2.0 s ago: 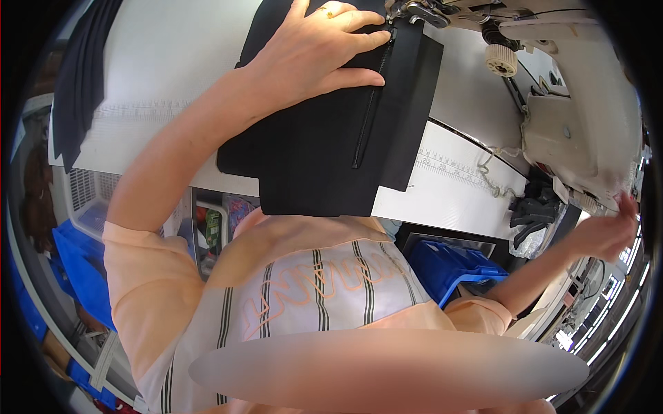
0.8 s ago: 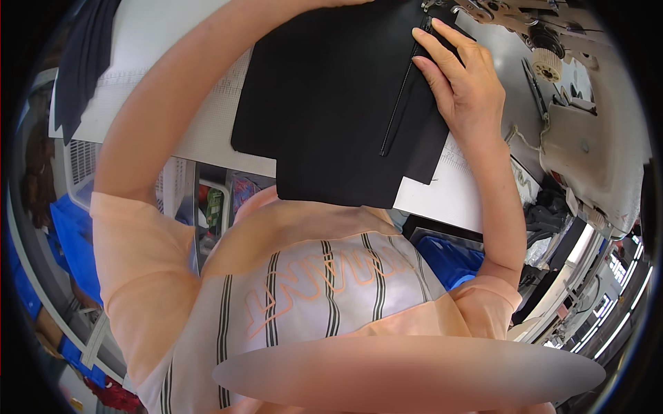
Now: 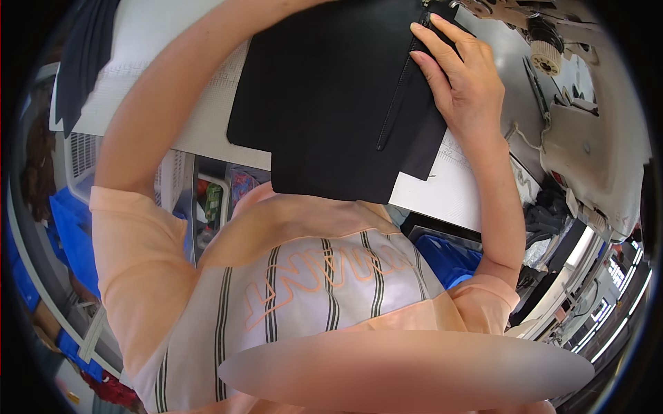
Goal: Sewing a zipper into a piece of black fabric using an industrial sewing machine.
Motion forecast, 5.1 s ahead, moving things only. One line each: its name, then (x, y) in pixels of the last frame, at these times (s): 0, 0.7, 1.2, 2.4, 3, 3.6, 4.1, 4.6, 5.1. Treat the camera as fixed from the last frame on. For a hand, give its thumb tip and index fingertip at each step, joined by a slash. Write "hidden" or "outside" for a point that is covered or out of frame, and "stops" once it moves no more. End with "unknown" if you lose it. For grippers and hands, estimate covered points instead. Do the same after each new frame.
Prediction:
black fabric panel with zipper: (347, 83) (357, 83) (357, 85) (362, 77) stops
metal swing-away seam guide with yellow tip: hidden hidden hidden hidden hidden hidden (467, 6) (467, 21) (466, 21)
left hand: outside (406, 61)/(409, 20) (405, 68)/(409, 23) (395, 56)/(418, 21) unknown
right hand: (416, 56)/(412, 27) (434, 37)/(448, 11) (414, 46)/outside (431, 47)/(431, 20) (431, 43)/(433, 17) (431, 15)/(436, 3) (446, 43)/(445, 17) (454, 48)/(436, 15) (427, 121)/(430, 88)

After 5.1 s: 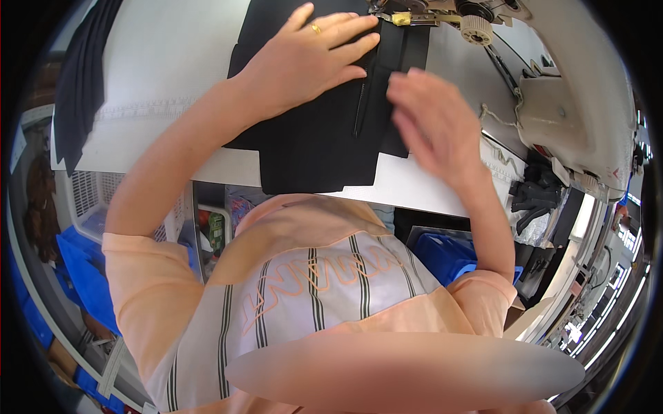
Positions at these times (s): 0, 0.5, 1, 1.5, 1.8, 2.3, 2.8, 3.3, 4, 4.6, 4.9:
black fabric panel with zipper: (331, 91) (324, 77) (339, 61) (342, 62) (325, 78) (323, 79) (323, 79) (325, 78) (325, 75) (333, 87) (335, 88)
left hand: (351, 81)/(372, 42) (323, 149)/(346, 117) (342, 91)/(332, 73) (340, 96)/(332, 78) (304, 156)/(346, 127) (316, 163)/(338, 139) (314, 159)/(336, 142) (316, 164)/(341, 140) (335, 198)/(341, 140) (332, 103)/(348, 67) (331, 102)/(351, 64)
right hand: (395, 120)/(390, 89) (389, 152)/(401, 140) (365, 138)/(363, 127) (366, 148)/(359, 134) (351, 178)/(348, 162) (346, 185)/(349, 171) (346, 184)/(349, 170) (348, 185)/(349, 172) (369, 158)/(356, 131) stops

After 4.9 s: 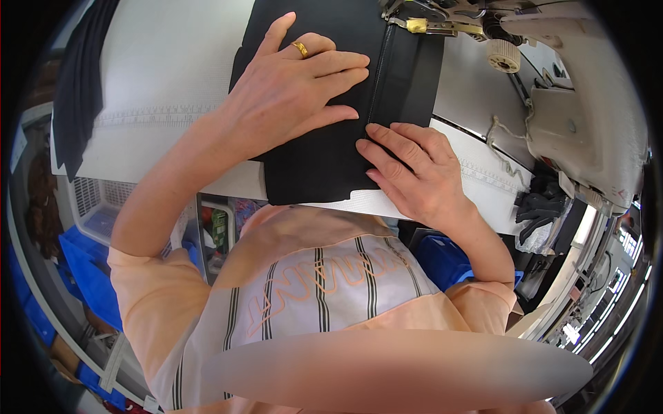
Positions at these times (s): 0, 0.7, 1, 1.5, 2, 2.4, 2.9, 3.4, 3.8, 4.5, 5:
black fabric panel with zipper: (344, 95) (346, 75) (347, 63) (348, 54) (348, 36) (354, 17) (361, 7) (366, 5) (366, 2) (441, 45) (444, 57)
dark metal thread snips: (517, 91) (517, 91) (517, 91) (517, 91) (517, 91) (517, 91) (517, 91) hidden hidden hidden (528, 121)
left hand: (339, 110)/(361, 71) (351, 90)/(362, 51) (355, 75)/(367, 38) (358, 68)/(369, 31) (357, 54)/(365, 35) (363, 73)/(374, 43) (371, 52)/(380, 23) (370, 61)/(378, 31) (369, 54)/(378, 25) (354, 53)/(368, 25) (345, 36)/(372, 21)
right hand: (377, 170)/(365, 145) (384, 150)/(372, 123) (384, 136)/(374, 108) (386, 118)/(378, 89) (392, 90)/(383, 61) (394, 74)/(390, 46) (431, 50)/(423, 42) (398, 62)/(391, 34) (397, 57)/(391, 28) (387, 133)/(410, 81) (520, 132)/(526, 113)

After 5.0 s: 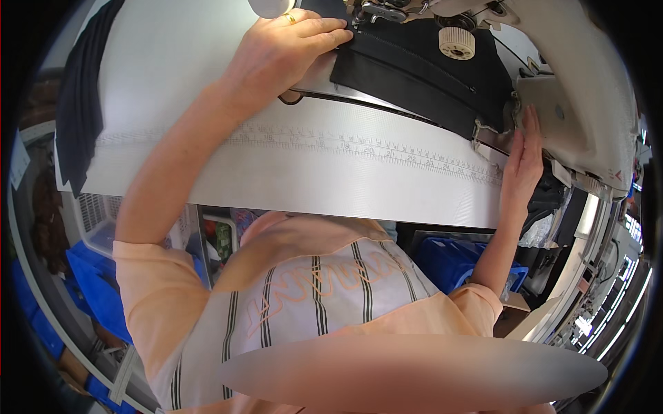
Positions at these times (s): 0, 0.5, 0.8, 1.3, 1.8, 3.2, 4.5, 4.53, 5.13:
black fabric panel with zipper: (420, 57) (418, 58) (418, 54) (415, 57) (416, 53) (401, 65) (416, 69) (416, 70) (424, 74)
sewing machine handwheel: hidden hidden hidden (620, 174) (619, 187) stops
knotted white cord: (491, 143) (514, 160) (506, 160) (511, 174) stops
dark metal thread snips: (514, 112) (512, 129) (510, 123) (513, 142) stops
left hand: (322, 47)/(345, 30) (323, 47)/(354, 32) (325, 53)/(351, 34) (311, 48)/(332, 36) (313, 44)/(328, 35) (297, 58)/(300, 48) (349, 45)/(332, 45) (348, 44)/(332, 46) (339, 64)/(325, 61)
right hand: (507, 124)/(512, 104) (522, 171)/(524, 162) (516, 154)/(516, 143) (628, 149)/(628, 156) (619, 185)/(609, 177) (319, 142)/(330, 119) (357, 118)/(342, 82) (357, 118)/(342, 80) (347, 124)/(344, 86)

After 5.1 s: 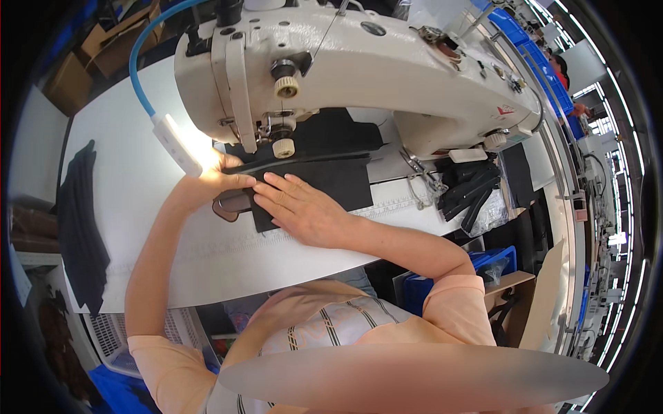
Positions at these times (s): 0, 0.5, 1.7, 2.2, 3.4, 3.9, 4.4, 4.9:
black fabric panel with zipper: (314, 158) (312, 168) (280, 140) (275, 144) (291, 143) (297, 141) stops
sewing machine handwheel: (537, 112) (537, 112) hidden hidden (562, 102) (564, 105) (559, 111) (559, 107)
left hand: (255, 181)/(248, 182) (257, 217)/(269, 204) (241, 180)/(249, 162) (244, 172)/(254, 156) stops
right hand: (279, 221)/(264, 195) (350, 153)/(342, 133) (294, 171)/(277, 160) (294, 165)/(276, 154) (555, 96)/(549, 95) (557, 101)/(550, 98) (554, 110)/(550, 103) (534, 127)/(524, 121)

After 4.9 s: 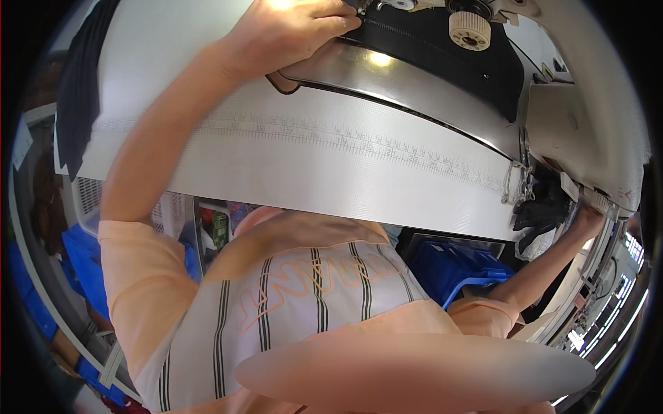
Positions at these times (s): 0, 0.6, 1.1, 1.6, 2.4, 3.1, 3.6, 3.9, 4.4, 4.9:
black fabric panel with zipper: (427, 33) (426, 31) (435, 42) (428, 37) (425, 20) (429, 24) (430, 20) (432, 26) (388, 109) (393, 122)
left hand: (335, 36)/(349, 22) (333, 32)/(348, 21) (328, 33)/(343, 24) (332, 35)/(343, 21) (331, 42)/(356, 27) (336, 43)/(357, 26) (329, 36)/(352, 22) (332, 35)/(351, 20) (337, 58)/(348, 24) (354, 78)/(370, 34)
right hand: (610, 205)/(606, 191) (639, 202)/(635, 195) (631, 207)/(627, 197) (644, 230)/(647, 218) (406, 49)/(370, 22) (393, 51)/(376, 26) (405, 45)/(378, 22) (405, 48)/(402, 29) (356, 200)/(353, 179) (364, 72)/(396, 10)

